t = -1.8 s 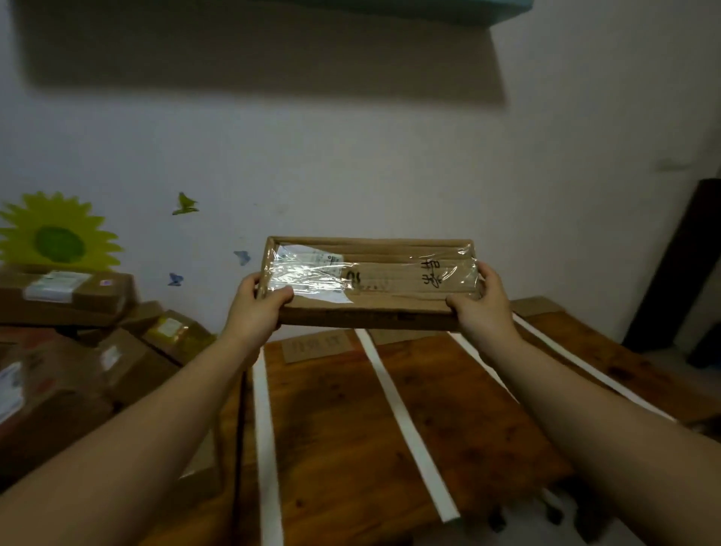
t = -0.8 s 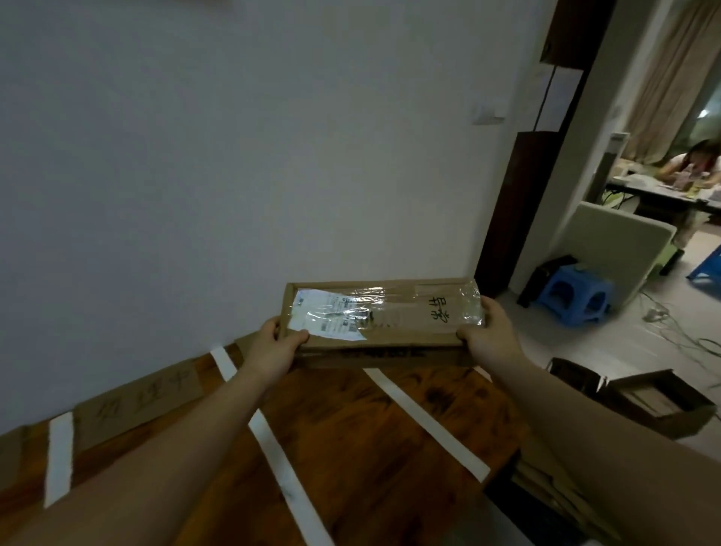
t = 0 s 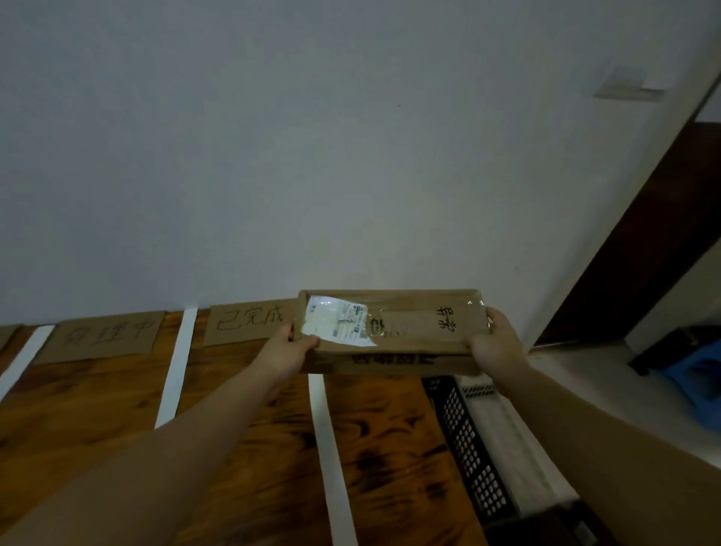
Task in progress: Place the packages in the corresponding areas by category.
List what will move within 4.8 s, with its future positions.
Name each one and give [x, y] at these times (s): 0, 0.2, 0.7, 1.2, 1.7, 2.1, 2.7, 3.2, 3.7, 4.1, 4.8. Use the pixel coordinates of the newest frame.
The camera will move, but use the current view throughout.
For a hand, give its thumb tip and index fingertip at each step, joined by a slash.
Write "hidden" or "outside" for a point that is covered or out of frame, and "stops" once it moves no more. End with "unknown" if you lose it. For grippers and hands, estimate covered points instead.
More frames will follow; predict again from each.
long taped cardboard box: [392, 330] [406, 341] [398, 356] [396, 342] [333, 350] stops
left hand: [316, 334]/[304, 322] [346, 352]/[333, 340] [348, 364]/[325, 346] [342, 337]/[329, 319] [156, 389]/[125, 361] outside unknown
right hand: [467, 330]/[474, 308] [476, 337]/[479, 317] [443, 344]/[444, 330] [434, 329]/[439, 313] [268, 343]/[278, 308] outside outside unknown

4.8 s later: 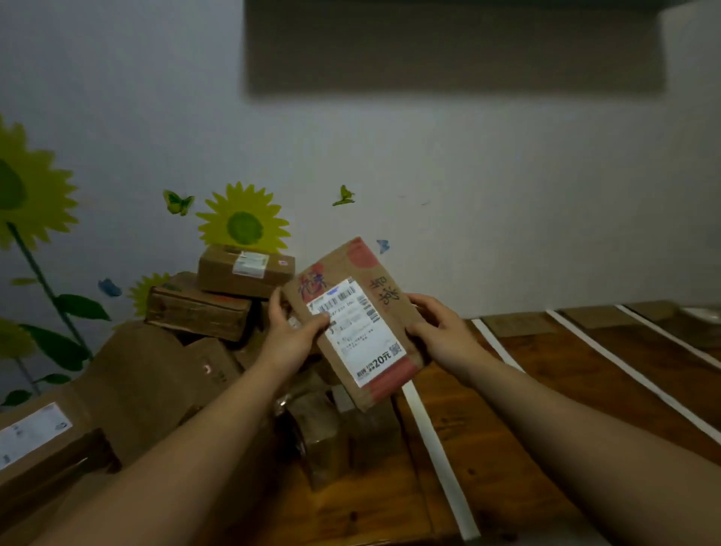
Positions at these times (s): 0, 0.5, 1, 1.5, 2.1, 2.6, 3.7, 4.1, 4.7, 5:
cardboard box with red markings: [356, 323] [515, 321] [701, 333] outside outside outside outside stops
left hand: [324, 314]/[283, 286] [506, 304]/[494, 307] [705, 332]/[686, 313] outside outside outside outside outside/[687, 340] [516, 422]/[467, 408] [417, 426]/[377, 414]
right hand: [404, 317]/[398, 296] [605, 320]/[646, 306] outside outside outside outside outside outside/[692, 304] [512, 370]/[481, 347] [431, 401]/[410, 386]

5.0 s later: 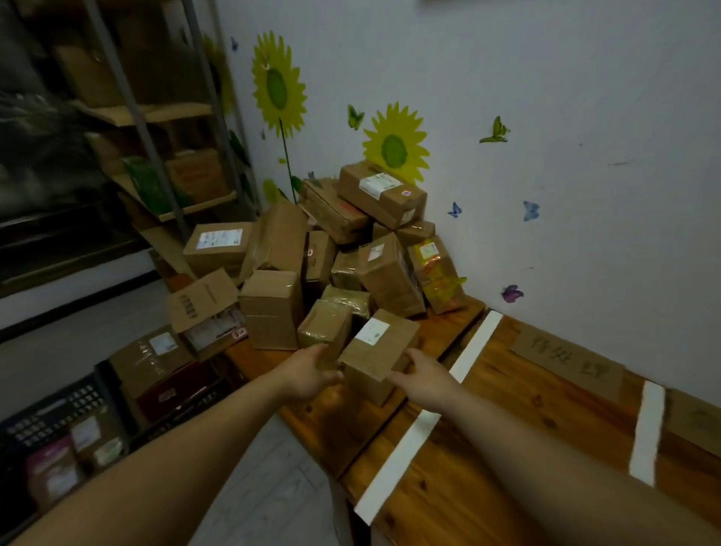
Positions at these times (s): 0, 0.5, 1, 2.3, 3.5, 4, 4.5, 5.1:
small box with handwriting and barcode label: [380, 351] [384, 349] [396, 356] [500, 309] outside outside outside outside
left hand: [341, 369]/[330, 340] [354, 372]/[355, 347] [358, 357]/[354, 352] [423, 285]/[425, 235] outside outside outside outside
right hand: [382, 369]/[392, 349] [371, 368]/[378, 368] [378, 384]/[397, 373] [525, 366]/[568, 345] outside outside outside outside

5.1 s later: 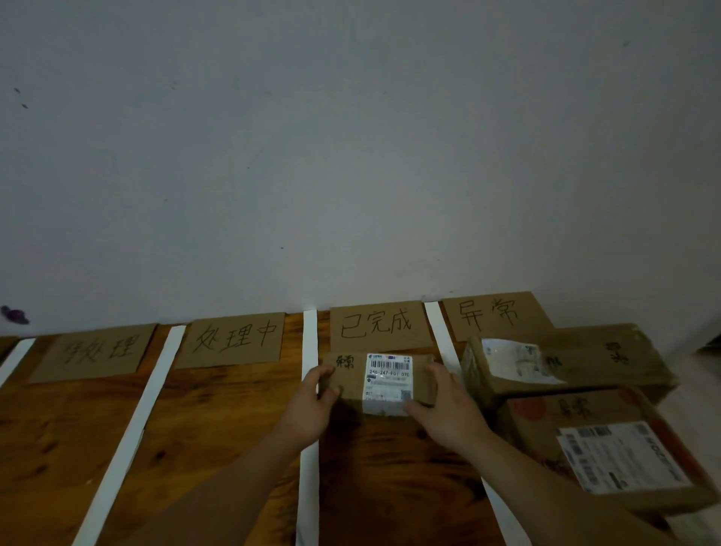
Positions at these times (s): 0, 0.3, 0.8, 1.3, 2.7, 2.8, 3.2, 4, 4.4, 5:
small box with handwriting and barcode label: [380, 384] [374, 400] [342, 418] [348, 398] outside outside outside outside hidden hidden
left hand: [334, 386]/[333, 363] [331, 379]/[313, 366] [333, 416]/[324, 369] [347, 425]/[320, 353] outside outside outside outside outside outside
right hand: [405, 395]/[418, 361] [406, 396]/[413, 387] [358, 425]/[360, 386] [350, 470]/[378, 370] outside outside outside outside outside outside

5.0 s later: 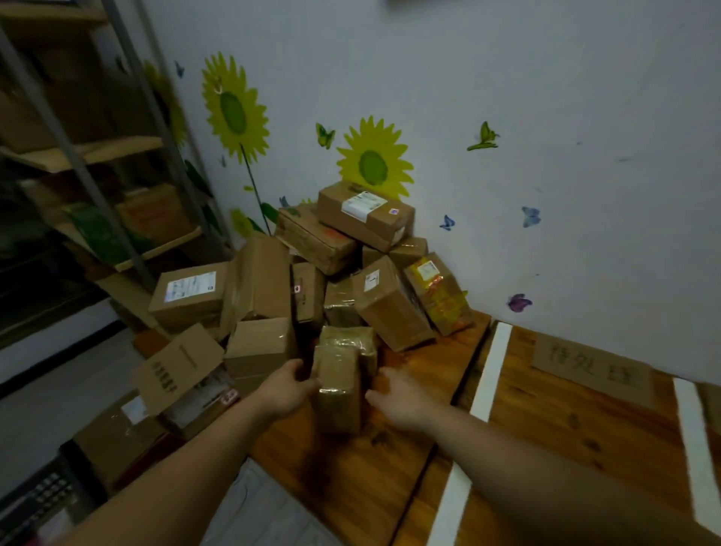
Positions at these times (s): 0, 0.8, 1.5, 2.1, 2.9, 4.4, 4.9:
small taped box with torn label: [337, 388] [347, 401] [420, 330] [450, 377] [537, 446] [534, 391] [534, 391]
left hand: [318, 380]/[300, 361] [326, 393]/[335, 392] [374, 349]/[377, 302] [418, 354]/[419, 330] [519, 465]/[529, 422] [425, 269]/[419, 252] [439, 267]/[436, 256]
right hand: [365, 387]/[378, 367] [354, 379]/[361, 390] [440, 342]/[443, 316] [454, 392]/[478, 359] [525, 453]/[555, 425] [442, 291]/[453, 290] [452, 291]/[461, 297]

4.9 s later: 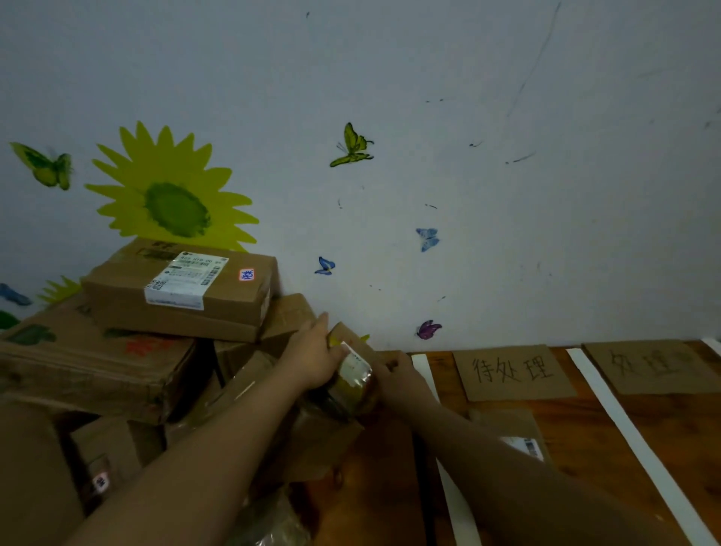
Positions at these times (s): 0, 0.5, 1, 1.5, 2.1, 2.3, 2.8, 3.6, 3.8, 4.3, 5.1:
small box with yellow tape: [353, 369] [379, 331] [486, 364] [687, 522] [625, 509] [610, 482] [618, 466] stops
brown box with two labels and sticker: [302, 433] [302, 433] [302, 433] [302, 433] [302, 433] [302, 433] [302, 433] [271, 425] [276, 420] [300, 419] outside
left hand: [345, 340]/[329, 318] [349, 389]/[333, 341] [466, 489]/[433, 410] outside/[664, 543] outside/[626, 503] outside/[601, 476] [517, 541]/[463, 464] [250, 459]/[227, 429] [254, 446]/[258, 445] [219, 427]/[251, 434] outside
right hand: [371, 364]/[379, 361] [397, 389]/[431, 336] [541, 477]/[577, 379] outside outside/[658, 497] [656, 543]/[646, 468] [579, 514]/[555, 447] [270, 451]/[301, 382] [284, 440]/[312, 389] [318, 485]/[301, 448] outside

